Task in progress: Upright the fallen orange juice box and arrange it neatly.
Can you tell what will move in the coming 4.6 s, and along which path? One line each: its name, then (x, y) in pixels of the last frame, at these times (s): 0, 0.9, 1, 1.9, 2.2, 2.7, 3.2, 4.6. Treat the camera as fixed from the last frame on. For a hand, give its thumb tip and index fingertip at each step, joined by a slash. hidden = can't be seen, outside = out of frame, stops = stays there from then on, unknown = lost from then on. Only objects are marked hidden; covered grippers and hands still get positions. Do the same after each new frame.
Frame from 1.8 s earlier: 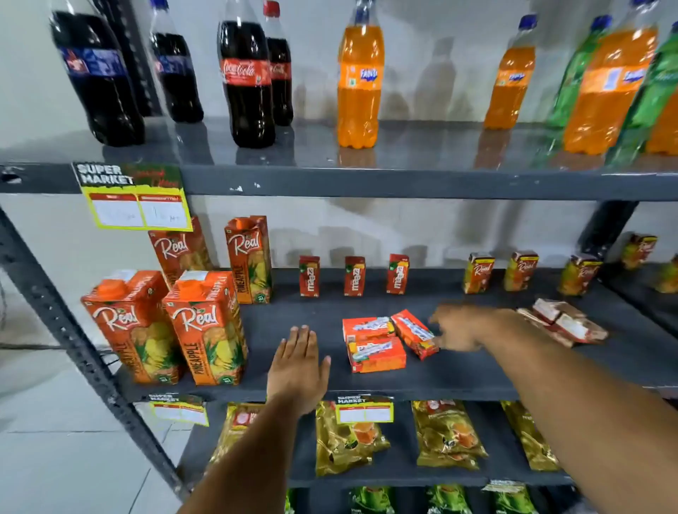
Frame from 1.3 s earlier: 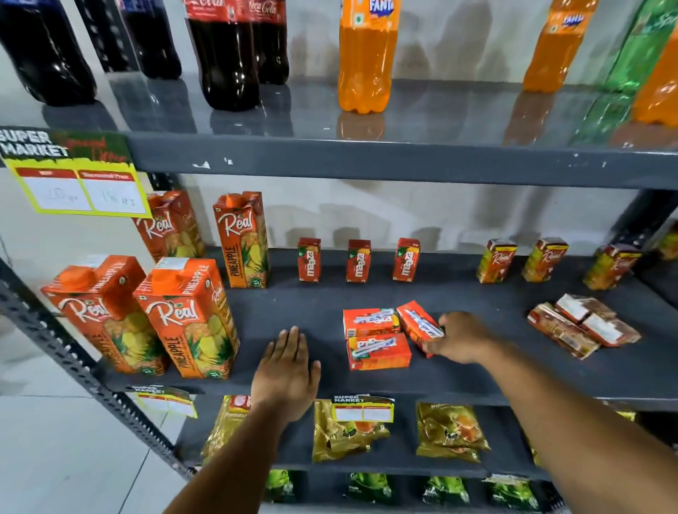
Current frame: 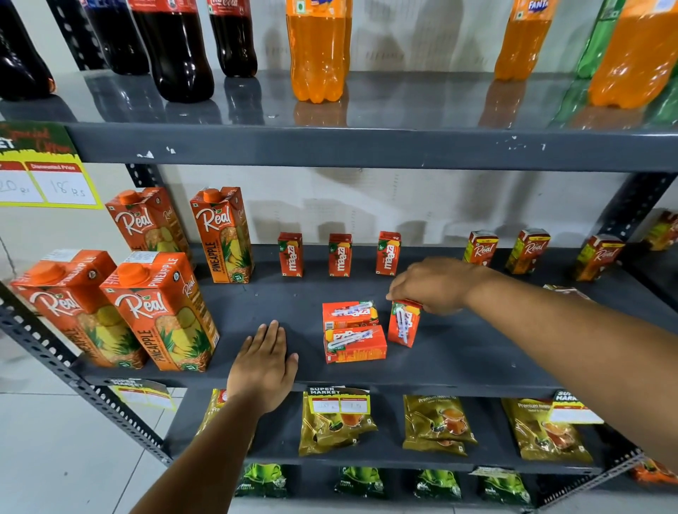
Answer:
small orange Maaza juice box: (355, 343) (348, 346) (341, 347) (296, 323) (293, 324) (293, 324) stops
left hand: (293, 352)/(279, 323) (287, 354)/(272, 321) (283, 354)/(265, 322) (271, 352)/(258, 319) stops
right hand: (410, 311)/(390, 299) (349, 351)/(337, 326) (343, 358)/(333, 331) (271, 307)/(298, 297) (262, 310)/(299, 297) (297, 301)/(283, 300) (370, 308)/(350, 289) (338, 304)/(351, 289)

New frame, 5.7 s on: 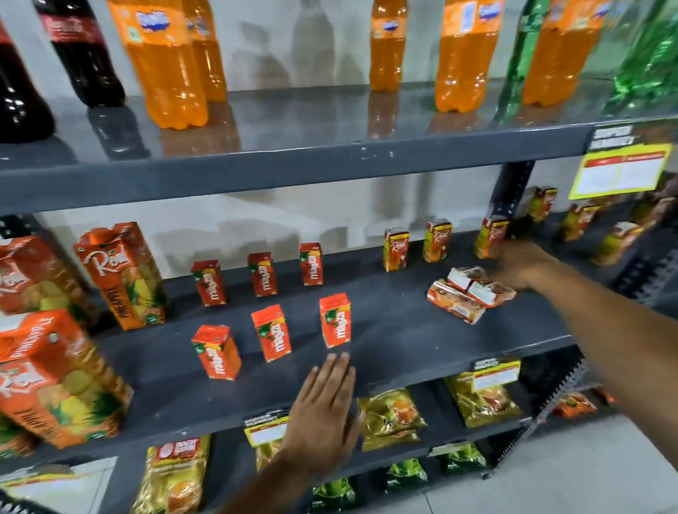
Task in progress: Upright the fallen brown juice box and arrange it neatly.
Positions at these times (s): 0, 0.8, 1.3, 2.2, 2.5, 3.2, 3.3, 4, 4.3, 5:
small brown Real juice box: (492, 293) (493, 291) (536, 268) (564, 268) (586, 262) (636, 251) stops
small brown Real juice box: (467, 278) (467, 278) (467, 278) (467, 278) (467, 278) (491, 270) (494, 272) (514, 277) (518, 277) (546, 271)
left hand: (366, 406)/(354, 366) (419, 348)/(391, 318) (426, 349)/(393, 317) (423, 349)/(393, 318) (422, 348)/(393, 318) (420, 349)/(392, 320) stops
right hand: (481, 277)/(496, 272) (489, 298)/(465, 276) (515, 265)/(526, 244) (528, 246)/(544, 247) (518, 234)/(537, 239) (474, 269)/(466, 250) (476, 266)/(484, 251) (503, 272)/(474, 274) (507, 271)/(483, 269) (476, 254)/(503, 257)

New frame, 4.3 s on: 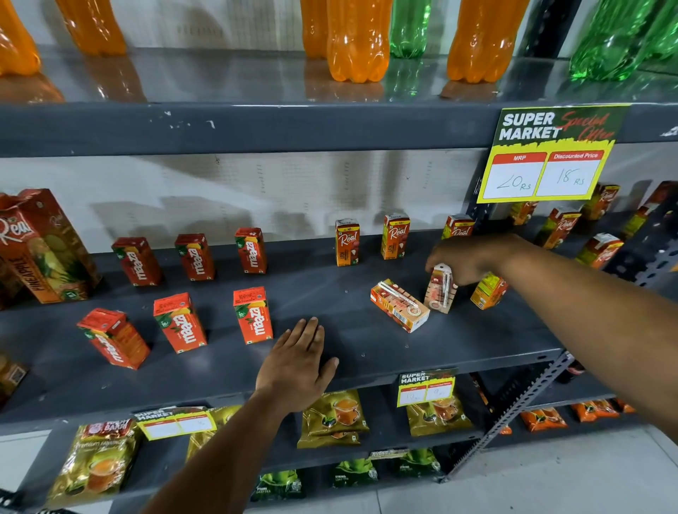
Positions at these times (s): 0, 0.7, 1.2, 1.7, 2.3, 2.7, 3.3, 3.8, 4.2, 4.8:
small brown Real juice box: (399, 305) (399, 305) (400, 313) (397, 307) (386, 310) (384, 298) (380, 305) (371, 281) (381, 291) (382, 288)
right hand: (455, 278)/(431, 273) (421, 256)/(453, 262) (372, 311)/(383, 289) (390, 289)/(387, 282) (411, 327)/(401, 301) (400, 289)/(384, 278) (387, 301)/(387, 286) (362, 298)/(389, 275) (366, 309)/(397, 291) (359, 309)/(393, 282)

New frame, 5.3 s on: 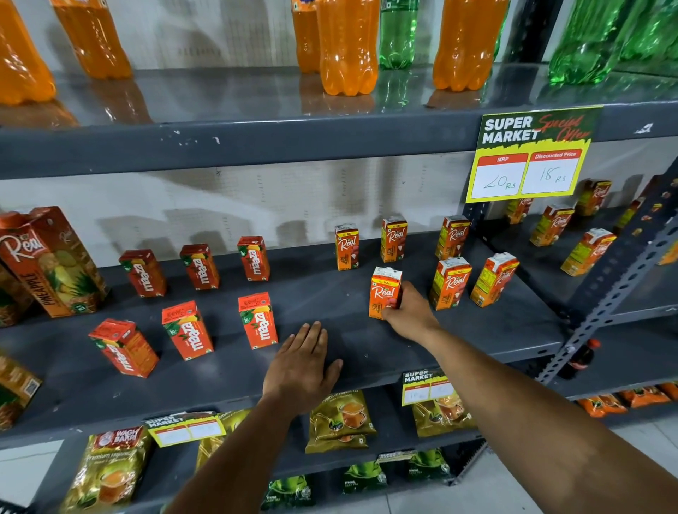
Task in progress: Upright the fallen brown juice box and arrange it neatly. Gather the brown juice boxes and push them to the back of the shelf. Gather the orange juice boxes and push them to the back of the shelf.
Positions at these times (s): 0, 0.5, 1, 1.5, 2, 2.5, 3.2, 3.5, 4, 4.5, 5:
small orange Maaza juice box: (258, 320) (258, 320) (258, 320) (258, 320) (258, 320) (258, 320) (258, 320) (258, 320) (258, 320) (258, 320) (236, 319)
small orange Maaza juice box: (124, 348) (124, 348) (124, 348) (124, 348) (124, 348) (124, 348) (124, 348) (124, 348) (124, 348) (124, 348) (142, 339)
small brown Real juice box: (495, 280) (495, 280) (495, 280) (502, 268) (491, 270) (510, 313) (508, 314) (511, 315) (511, 315) hidden hidden
small brown Real juice box: (450, 283) (450, 283) (450, 283) (467, 277) (462, 277) (480, 316) (476, 319) (480, 318) (480, 318) hidden hidden
small brown Real juice box: (385, 293) (390, 295) (383, 292) (419, 287) (419, 287) (433, 325) (432, 324) (435, 324) (439, 331) stops
left hand: (338, 359)/(322, 324) (347, 353)/(327, 321) (393, 316)/(373, 295) (436, 311)/(413, 286) (441, 312)/(423, 291) (458, 353)/(442, 328) (468, 356)/(439, 322) (477, 359)/(431, 305) (353, 386)/(334, 373) (58, 421)/(39, 411) (160, 362)/(141, 336)
right hand: (381, 309)/(390, 289) (448, 340)/(453, 312) (523, 248)/(525, 262) (493, 248)/(475, 260) (490, 252)/(461, 259) (525, 293)/(490, 297) (534, 292)/(492, 292) (563, 298)/(513, 291) (478, 405)/(481, 406) (295, 318)/(302, 301) (224, 287)/(228, 302)

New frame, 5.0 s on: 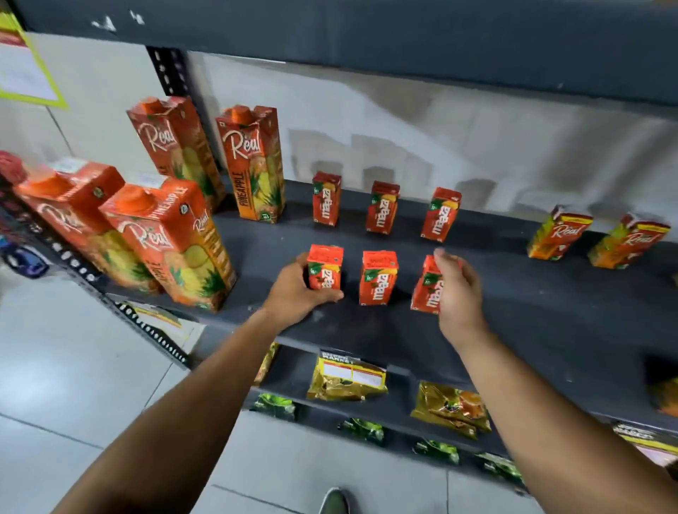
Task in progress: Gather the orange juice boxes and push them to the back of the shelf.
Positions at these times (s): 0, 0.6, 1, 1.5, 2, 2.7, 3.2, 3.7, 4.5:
small orange Maaza juice box: (429, 285) (404, 280) (406, 300) (406, 321) (403, 323) (401, 326) (413, 327) (404, 328) (406, 362)
small orange Maaza juice box: (324, 269) (346, 274) (343, 285) (338, 300) (337, 304) (337, 307) (341, 308) (336, 309) (333, 321)
small orange Maaza juice box: (377, 278) (379, 278) (376, 295) (373, 314) (372, 317) (372, 319) (377, 319) (370, 319) (368, 330)
left hand: (339, 299)/(325, 267) (365, 306)/(357, 267) (361, 322)/(360, 286) (355, 338)/(361, 302) (354, 342)/(357, 308) (354, 345)/(354, 309) (364, 352)/(354, 301) (358, 351)/(351, 306) (309, 286)/(308, 256)
right hand: (433, 249)/(430, 265) (404, 248)/(405, 260) (404, 268)/(404, 281) (405, 288)/(399, 301) (404, 291)/(398, 303) (407, 295)/(398, 305) (435, 300)/(409, 294) (415, 302)/(396, 310) (529, 363)/(502, 321)

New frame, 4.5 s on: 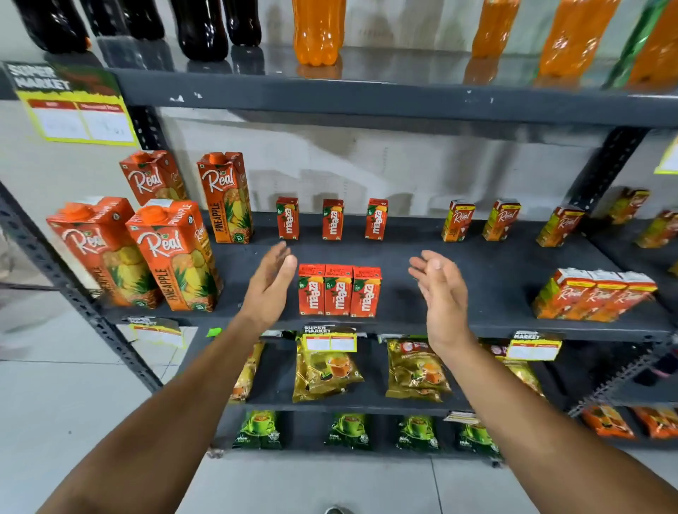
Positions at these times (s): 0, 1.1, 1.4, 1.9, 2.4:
left hand: (291, 262)/(286, 247) (317, 320)/(314, 281) (318, 323)/(317, 284) (321, 322)/(319, 281) (323, 321)/(319, 279)
right hand: (431, 264)/(418, 255) (359, 324)/(364, 284) (354, 320)/(357, 281) (352, 316)/(356, 282) (344, 322)/(347, 272)

